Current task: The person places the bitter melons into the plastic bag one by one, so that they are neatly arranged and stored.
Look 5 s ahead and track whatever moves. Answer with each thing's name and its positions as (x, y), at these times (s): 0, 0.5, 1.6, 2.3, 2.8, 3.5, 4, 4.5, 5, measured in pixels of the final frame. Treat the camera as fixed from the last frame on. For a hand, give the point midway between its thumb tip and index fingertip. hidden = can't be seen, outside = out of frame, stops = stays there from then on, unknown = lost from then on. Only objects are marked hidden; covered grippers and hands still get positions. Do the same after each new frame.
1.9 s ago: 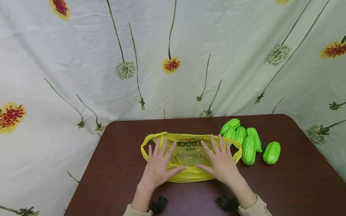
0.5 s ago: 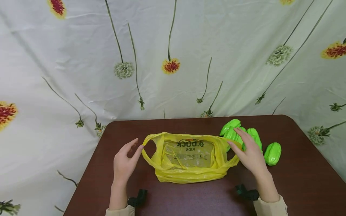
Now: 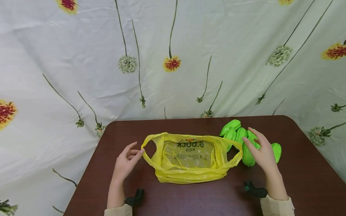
green bitter melon: (275, 152) (275, 152) (275, 152) (275, 152) (271, 153) (272, 153) (271, 152) (270, 148) (267, 144)
left hand: (134, 146) (139, 154) (141, 157) stops
right hand: (239, 133) (251, 133) (259, 137) (266, 140) (267, 141) (267, 145) (269, 145) (268, 141) (263, 136)

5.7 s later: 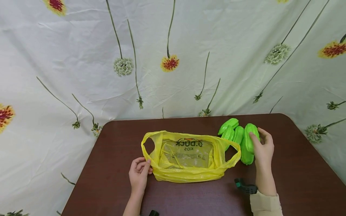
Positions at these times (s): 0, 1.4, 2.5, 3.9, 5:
green bitter melon: (251, 139) (222, 135) (182, 144) (168, 151) (165, 154)
right hand: (248, 130) (219, 127) (178, 137) (162, 143) (161, 149)

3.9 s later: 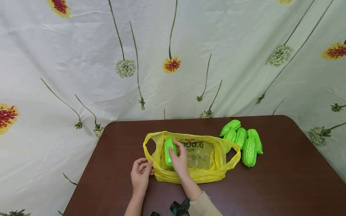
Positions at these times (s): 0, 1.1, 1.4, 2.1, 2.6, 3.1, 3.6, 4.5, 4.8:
right hand: (164, 144) (163, 150) (162, 150) (161, 149) (164, 147) (171, 141) (182, 135) (217, 128) (231, 128)

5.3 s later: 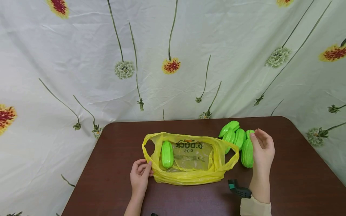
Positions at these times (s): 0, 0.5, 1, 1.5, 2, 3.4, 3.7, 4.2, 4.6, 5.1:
long green bitter melon: (248, 153) (248, 153) (248, 153) (248, 153) (247, 153) (243, 142) (238, 140) (226, 139) (219, 139) (207, 141)
right hand: (247, 131) (252, 135) (250, 139) (246, 141) (244, 142) (240, 130) (236, 130) (224, 129) (217, 129) (204, 130)

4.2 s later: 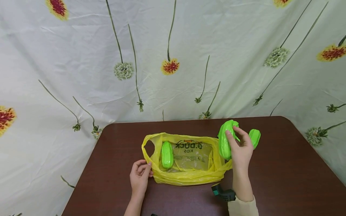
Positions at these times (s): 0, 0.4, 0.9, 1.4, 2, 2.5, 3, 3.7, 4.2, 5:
long green bitter melon: (225, 139) (219, 139) (207, 141) (197, 143) (189, 147) (183, 150) (179, 153) (178, 155) (177, 156) (174, 156)
right hand: (223, 129) (216, 129) (203, 130) (193, 133) (185, 137) (178, 140) (176, 143) (175, 145) (173, 147) (172, 149)

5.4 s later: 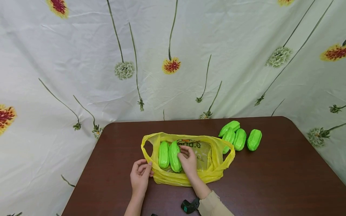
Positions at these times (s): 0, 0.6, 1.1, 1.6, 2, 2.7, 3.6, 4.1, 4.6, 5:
right hand: (173, 149) (177, 145) (186, 137) (199, 132) (217, 128) (242, 129) (252, 139) (248, 140) stops

